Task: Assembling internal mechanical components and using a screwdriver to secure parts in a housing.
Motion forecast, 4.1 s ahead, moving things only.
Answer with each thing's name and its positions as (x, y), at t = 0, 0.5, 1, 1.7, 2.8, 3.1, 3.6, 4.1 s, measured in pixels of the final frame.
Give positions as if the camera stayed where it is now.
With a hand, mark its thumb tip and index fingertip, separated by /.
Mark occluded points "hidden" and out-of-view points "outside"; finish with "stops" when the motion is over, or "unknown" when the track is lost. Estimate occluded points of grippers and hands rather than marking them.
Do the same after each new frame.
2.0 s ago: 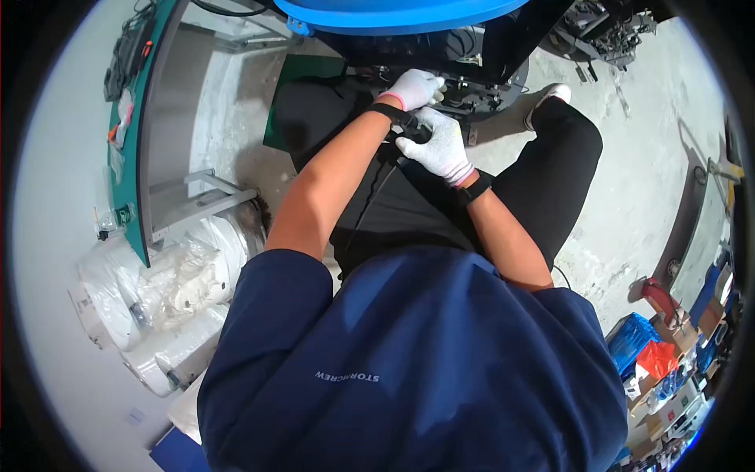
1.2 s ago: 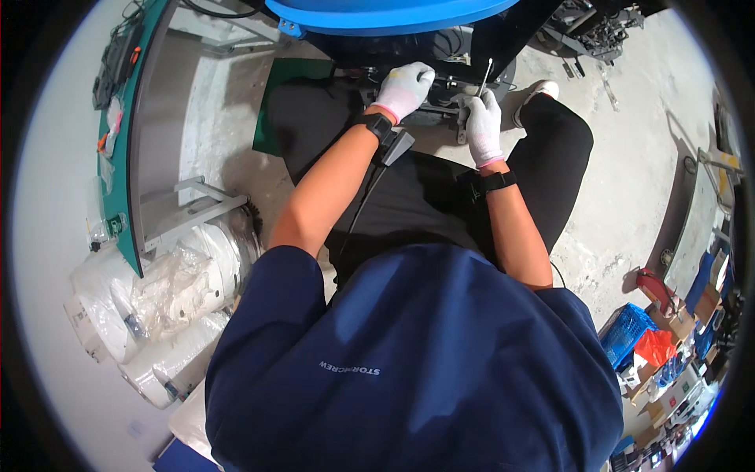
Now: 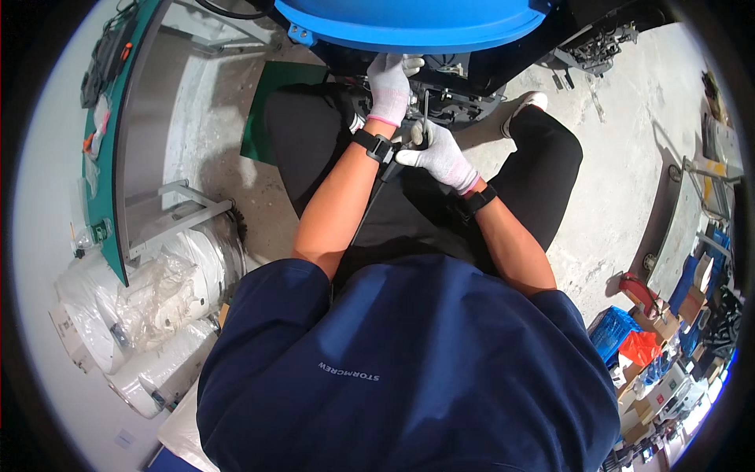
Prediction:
black-handled screwdriver: (425, 127) (426, 129) (489, 69) (460, 106) (465, 120) (456, 124) (454, 121) (451, 118)
left hand: (395, 42)/(408, 47) (433, 60)/(442, 62) (445, 95)/(436, 87) (453, 96)/(450, 98) (460, 117)/(458, 110) (453, 112)/(447, 108) (437, 106)/(425, 91) (452, 110)/(451, 99)
right hand: (393, 157)/(415, 144) (396, 153)/(415, 146) (478, 63)/(477, 83) (456, 110)/(452, 108) (457, 133)/(454, 127) (443, 137)/(445, 139) (438, 127)/(442, 124) (445, 125)/(440, 123)

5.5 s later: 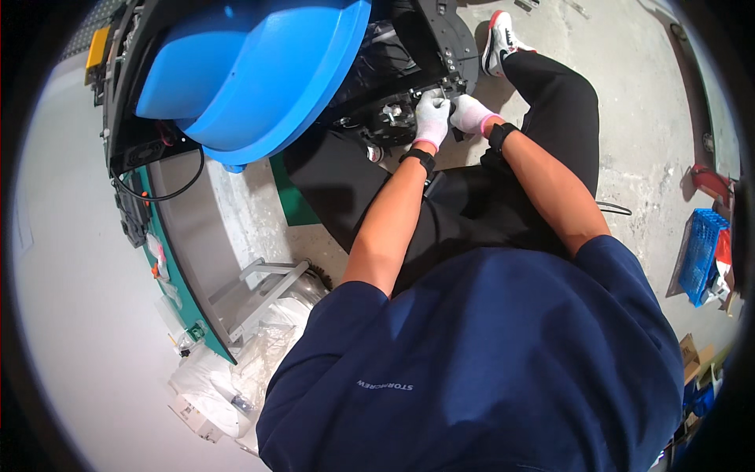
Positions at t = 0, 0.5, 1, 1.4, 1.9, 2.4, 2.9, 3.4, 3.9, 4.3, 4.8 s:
left hand: (448, 101)/(441, 92) (451, 99)/(447, 100) (452, 96)/(452, 99) (458, 95)/(457, 101) (459, 98)/(455, 101) (460, 97)/(457, 100) (456, 96)/(459, 102) (463, 100)/(456, 106) (458, 95)/(461, 101) (462, 98)/(455, 101) (457, 94)/(461, 100)
right hand: (447, 114)/(449, 115) (451, 109)/(452, 111) (456, 130)/(457, 135) (460, 125)/(463, 128) (454, 122)/(462, 125) (452, 128)/(462, 134) stops

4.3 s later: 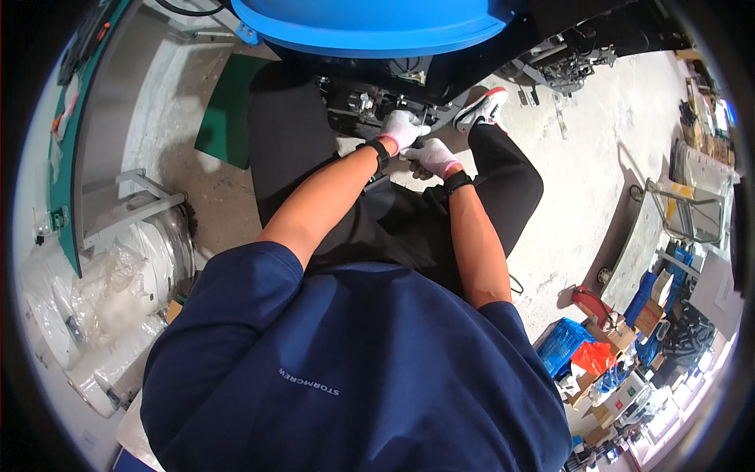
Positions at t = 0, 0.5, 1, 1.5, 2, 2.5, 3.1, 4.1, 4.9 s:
black-handled screwdriver: (420, 139) (423, 135) (422, 136) (419, 139) (420, 135) (418, 139) (419, 139) (417, 139) (392, 140)
left hand: (427, 130)/(418, 128) (426, 124)/(424, 130) (426, 128)/(420, 132) (429, 127)/(420, 128) (425, 124)/(420, 128) (428, 128)/(418, 130) (428, 127)/(418, 131) (427, 125)/(417, 127) (401, 122)/(395, 126)
right hand: (401, 151)/(407, 158) (403, 151)/(405, 158) (404, 150)/(410, 159) (400, 150)/(409, 160) (405, 150)/(408, 160) (401, 151)/(407, 157) (401, 150)/(407, 158) (397, 150)/(413, 160) (425, 109)/(425, 113)

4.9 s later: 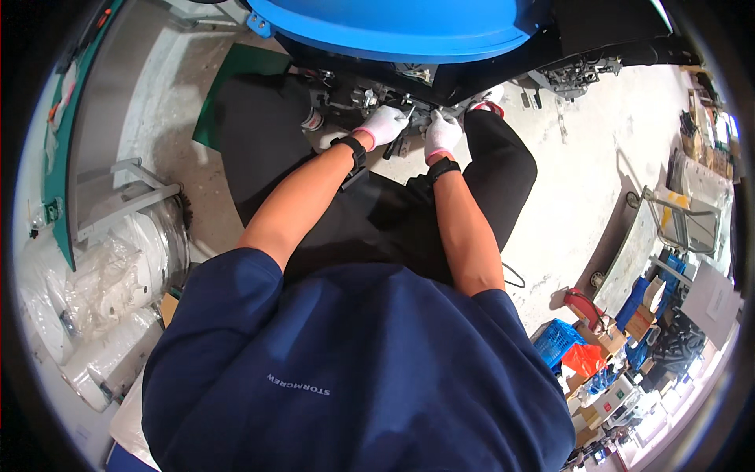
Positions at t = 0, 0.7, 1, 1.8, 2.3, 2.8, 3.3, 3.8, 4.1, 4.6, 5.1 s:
black-handled screwdriver: (398, 137) (392, 131) (387, 131) (411, 121) (420, 115) (410, 107) (405, 107) stops
left hand: (408, 120)/(401, 124) (398, 118)/(396, 122) (393, 117)/(393, 123) (420, 120)/(414, 116) (428, 127)/(415, 119) (421, 116)/(408, 109) (418, 115)/(405, 106) (417, 118)/(403, 110) stops
right hand: (432, 108)/(431, 112) (433, 108)/(437, 115) (433, 108)/(438, 114) (478, 117)/(472, 121) (698, 189)/(700, 182) unknown

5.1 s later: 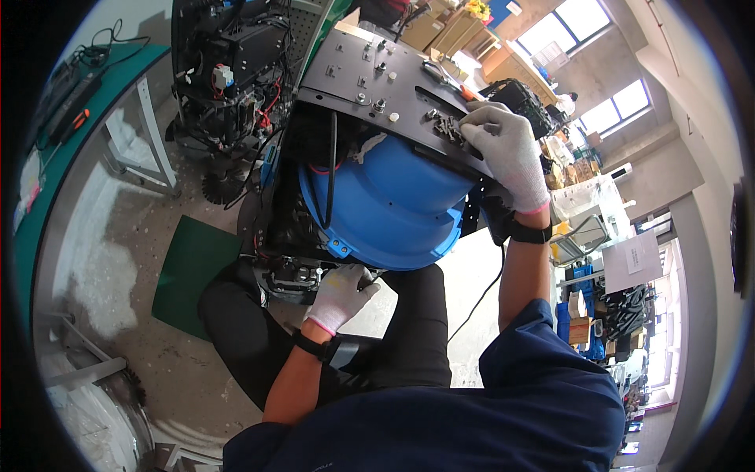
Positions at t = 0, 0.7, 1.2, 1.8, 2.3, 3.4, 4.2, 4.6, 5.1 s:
black-handled screwdriver: (366, 282) (367, 282) (366, 282) (365, 282) (366, 282) (367, 287) (367, 290) (379, 298) (474, 272)
right hand: (471, 127)/(467, 120) (461, 132)/(455, 121) (462, 125)/(455, 110) (469, 136)/(462, 125) (463, 143)/(462, 130) (456, 216)/(449, 223) (447, 207)/(447, 219) (437, 210)/(435, 223) (479, 289)/(471, 256)

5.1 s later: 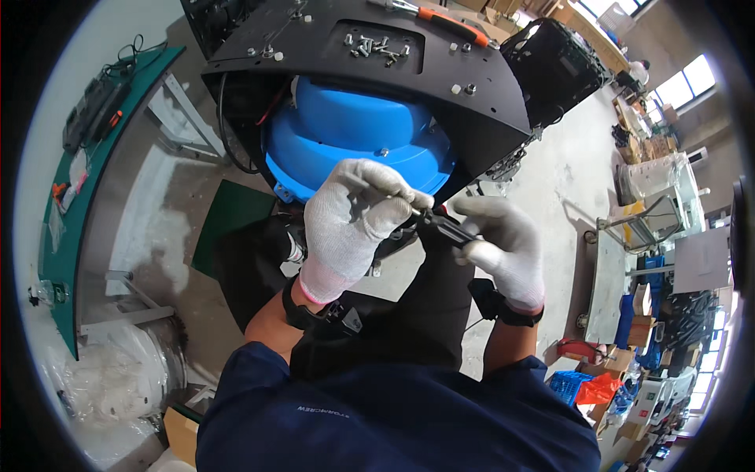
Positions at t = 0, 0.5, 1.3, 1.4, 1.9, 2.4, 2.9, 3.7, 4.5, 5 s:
black-handled screwdriver: (439, 224) (494, 225) (524, 351) (523, 348) (570, 254) (457, 101) (432, 97) (424, 96) (407, 92) (408, 105)
small metal wrench: (415, 210) (399, 223) (238, 102) (251, 120) (279, 167) (362, 130) hidden hidden hidden hidden
left hand: (408, 198)/(393, 187) (377, 228)/(385, 204) (188, 76)/(210, 70) (205, 93)/(226, 90) (259, 154)/(273, 150) (342, 128)/(364, 111) (347, 131)/(366, 115) (352, 140)/(368, 130) (368, 118)/(363, 98) (388, 104)/(364, 88)
right hand: (458, 251)/(454, 206) (544, 219)/(532, 191) (550, 344)/(549, 334) (547, 340)/(546, 331) (618, 251)/(611, 210) (504, 59)/(493, 31) (475, 46)/(465, 26) (457, 53)/(439, 32) (423, 43)/(390, 27) (396, 60)/(404, 40)

